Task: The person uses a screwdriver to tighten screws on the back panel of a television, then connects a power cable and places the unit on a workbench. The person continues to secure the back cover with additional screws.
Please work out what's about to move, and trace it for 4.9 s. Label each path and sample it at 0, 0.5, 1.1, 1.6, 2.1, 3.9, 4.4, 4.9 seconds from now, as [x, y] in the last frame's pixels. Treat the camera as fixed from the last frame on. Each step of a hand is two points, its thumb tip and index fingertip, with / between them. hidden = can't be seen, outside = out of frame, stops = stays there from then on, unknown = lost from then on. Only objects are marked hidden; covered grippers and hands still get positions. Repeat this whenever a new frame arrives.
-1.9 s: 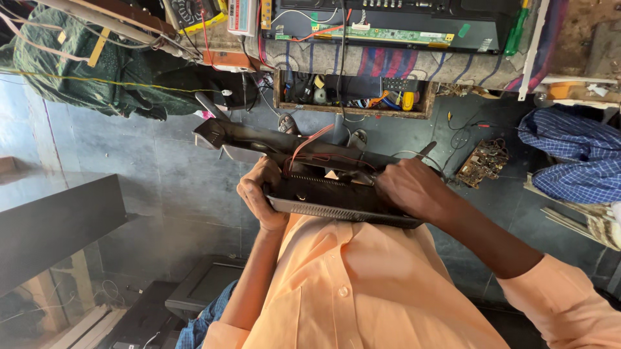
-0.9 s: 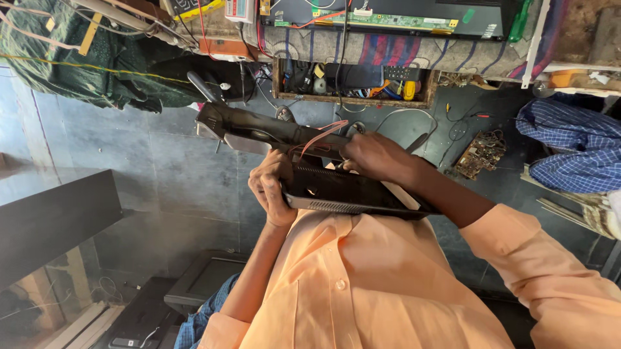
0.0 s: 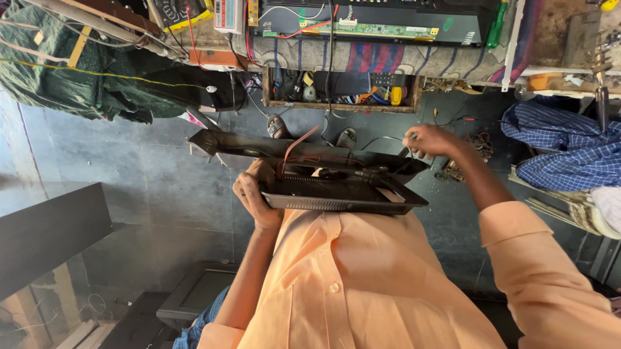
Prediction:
black plastic TV back cover: [320, 174] [321, 169] [314, 176] [298, 180] [297, 180] [307, 169] [303, 147] [309, 156]
black power cable: [383, 141] hidden hidden [320, 157] [316, 159] hidden hidden hidden
left hand: [262, 179]/[255, 171] [257, 158]/[265, 151] [271, 172]/[249, 159] [219, 174]/[248, 192] [218, 171]/[248, 191] [268, 166]/[257, 163] [259, 110]/[271, 138] [269, 142]/[261, 121]
right hand: [403, 144]/[406, 135] [381, 132]/[374, 128] [355, 142]/[346, 131] [330, 150]/[320, 136] [322, 155]/[312, 150] [337, 146]/[336, 140] [370, 143]/[365, 140] [329, 128]/[341, 128]

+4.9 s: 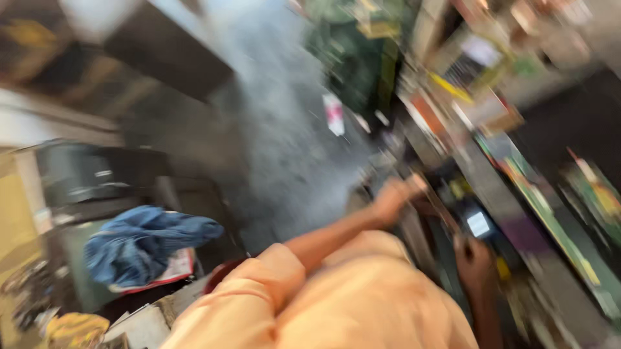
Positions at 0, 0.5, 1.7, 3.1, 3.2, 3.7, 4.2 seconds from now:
black plastic TV back cover: [427, 242] [423, 259] [500, 238] [525, 203] [526, 204] [526, 210] [525, 209]
black power cable: hidden [471, 281] outside outside outside outside outside
red and white connector wires: [447, 224] [447, 224] [447, 224] [567, 172] [564, 177] [563, 181] [554, 178]
left hand: [409, 201]/[425, 186] [398, 194]/[391, 222] [501, 167]/[476, 203] [532, 117]/[503, 152] [536, 118]/[506, 153] [537, 129]/[508, 163] [539, 131]/[507, 163]
right hand: [455, 239]/[461, 248] [442, 276]/[444, 266] [514, 192]/[507, 196] [573, 194]/[581, 192] [575, 193]/[581, 191] [583, 192]/[584, 194] [587, 187]/[587, 190]

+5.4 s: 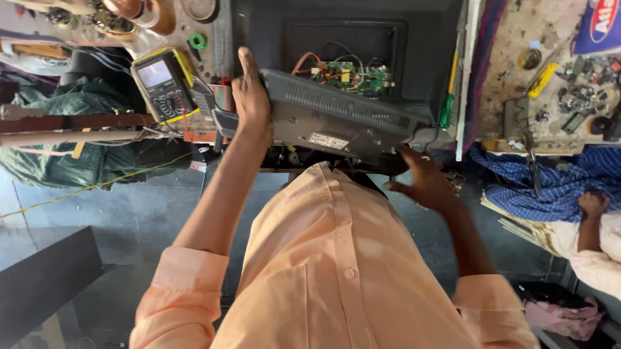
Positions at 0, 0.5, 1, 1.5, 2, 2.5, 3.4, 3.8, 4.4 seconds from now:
black plastic TV back cover: [335, 118] [344, 97] [343, 79] [344, 65] [339, 64] [337, 63] [345, 62] stops
black power cable: hidden [425, 179] [425, 179] [425, 179] [425, 179] [425, 179] [425, 179] [322, 132] [323, 136]
small white and red tester box: [222, 98] [222, 98] [222, 98] [222, 98] [222, 98] [222, 98] [222, 98] [222, 98] [202, 105]
left hand: [240, 49]/[265, 76] [274, 21]/[279, 49] [301, 73]/[290, 75] [301, 59]/[290, 57] [305, 62]/[287, 60] [286, 133]/[289, 94] [282, 131]/[285, 94] [259, 122]/[239, 90] [217, 128]/[198, 99]
right hand: [389, 184]/[402, 146] [392, 178]/[402, 143] [411, 158]/[412, 120] [409, 148]/[410, 110] [407, 144]/[407, 108] [409, 141]/[409, 105] [361, 141]/[365, 143] [321, 147]/[327, 147] [313, 152]/[315, 134]

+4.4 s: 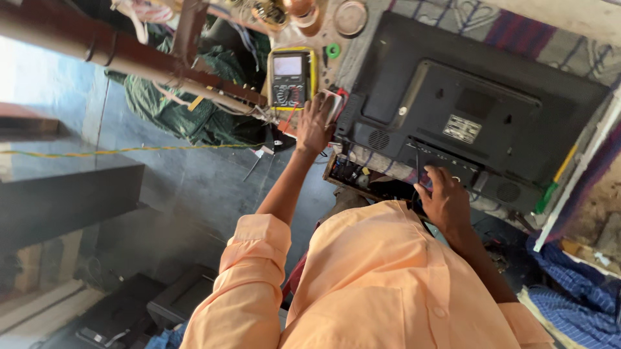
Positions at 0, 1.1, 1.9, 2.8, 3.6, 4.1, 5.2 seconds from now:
black plastic TV back cover: [471, 111] [471, 111] [485, 126] [476, 119] [469, 134] [464, 132] [475, 134]
small white and red tester box: [330, 104] [322, 101] [349, 105] stops
left hand: [332, 128]/[332, 97] [318, 121]/[320, 106] [376, 133]/[365, 123] [372, 121]/[371, 127] [370, 134]/[362, 140] [367, 134]/[355, 138] [380, 131]/[341, 114]
right hand: [417, 186]/[426, 171] [349, 109]/[354, 108] [591, 201]/[601, 198] [572, 224]/[566, 210] [550, 215]/[559, 217] [542, 209]/[559, 214] [517, 205]/[548, 187]

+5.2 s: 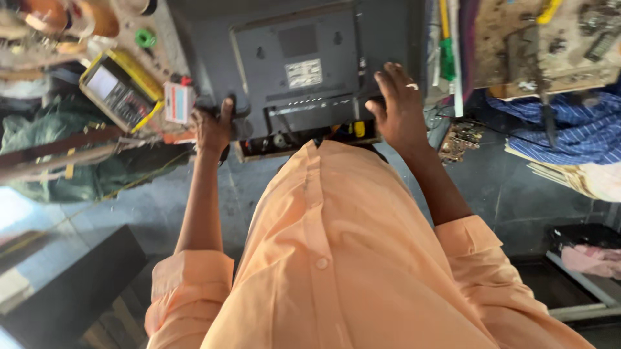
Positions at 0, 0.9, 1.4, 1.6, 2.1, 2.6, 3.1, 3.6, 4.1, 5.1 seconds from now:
black plastic TV back cover: [301, 56] [321, 43] stops
green-handled screwdriver with yellow shaft: [446, 44] [446, 44] [446, 44] [446, 44] [446, 44] [446, 44] [446, 44] [446, 44] [457, 31] [475, 106]
black power cable: hidden hidden hidden hidden hidden hidden [300, 120] [285, 122] [324, 105] [324, 105]
left hand: [230, 104]/[193, 107] [222, 133]/[219, 129] [191, 153]/[197, 153] [236, 167]/[241, 164] [274, 131]/[282, 128] [267, 134]/[274, 131] [293, 138]/[297, 133] [279, 125]/[285, 132] [333, 150]/[328, 146] [528, 32]/[541, 27]
right hand: [367, 104]/[378, 72] [278, 127]/[275, 116] [251, 140]/[236, 118] [250, 135]/[242, 122] [316, 138]/[317, 131] [367, 115]/[363, 114] [358, 127]/[352, 130] [408, 97]/[430, 87] [475, 62]/[495, 54] [523, 115]/[519, 109]

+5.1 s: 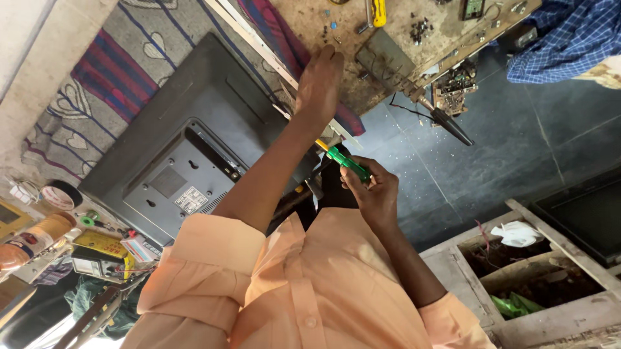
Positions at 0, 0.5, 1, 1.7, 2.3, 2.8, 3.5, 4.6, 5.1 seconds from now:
green-handled screwdriver with yellow shaft: [333, 153] [343, 152] [361, 150] [347, 160] [352, 162] [355, 159] [314, 151] [290, 146] [290, 149]
small screw: hidden hidden hidden [277, 138] [281, 141] [292, 135] hidden hidden hidden
left hand: [330, 75]/[338, 65] [347, 65]/[352, 52] [280, 79]/[282, 76] [270, 139]/[279, 142] [277, 141]/[283, 149] [290, 135]/[296, 138] [296, 135]/[301, 133] [269, 199]/[276, 197] [259, 190]/[265, 188]
right hand: [344, 171]/[346, 160] [358, 171]/[361, 159] [365, 169]/[372, 158] [338, 190]/[347, 178] [343, 191]/[351, 181] [344, 189]/[352, 179] [293, 182]/[289, 172] [256, 182]/[243, 164] [252, 183]/[233, 172]

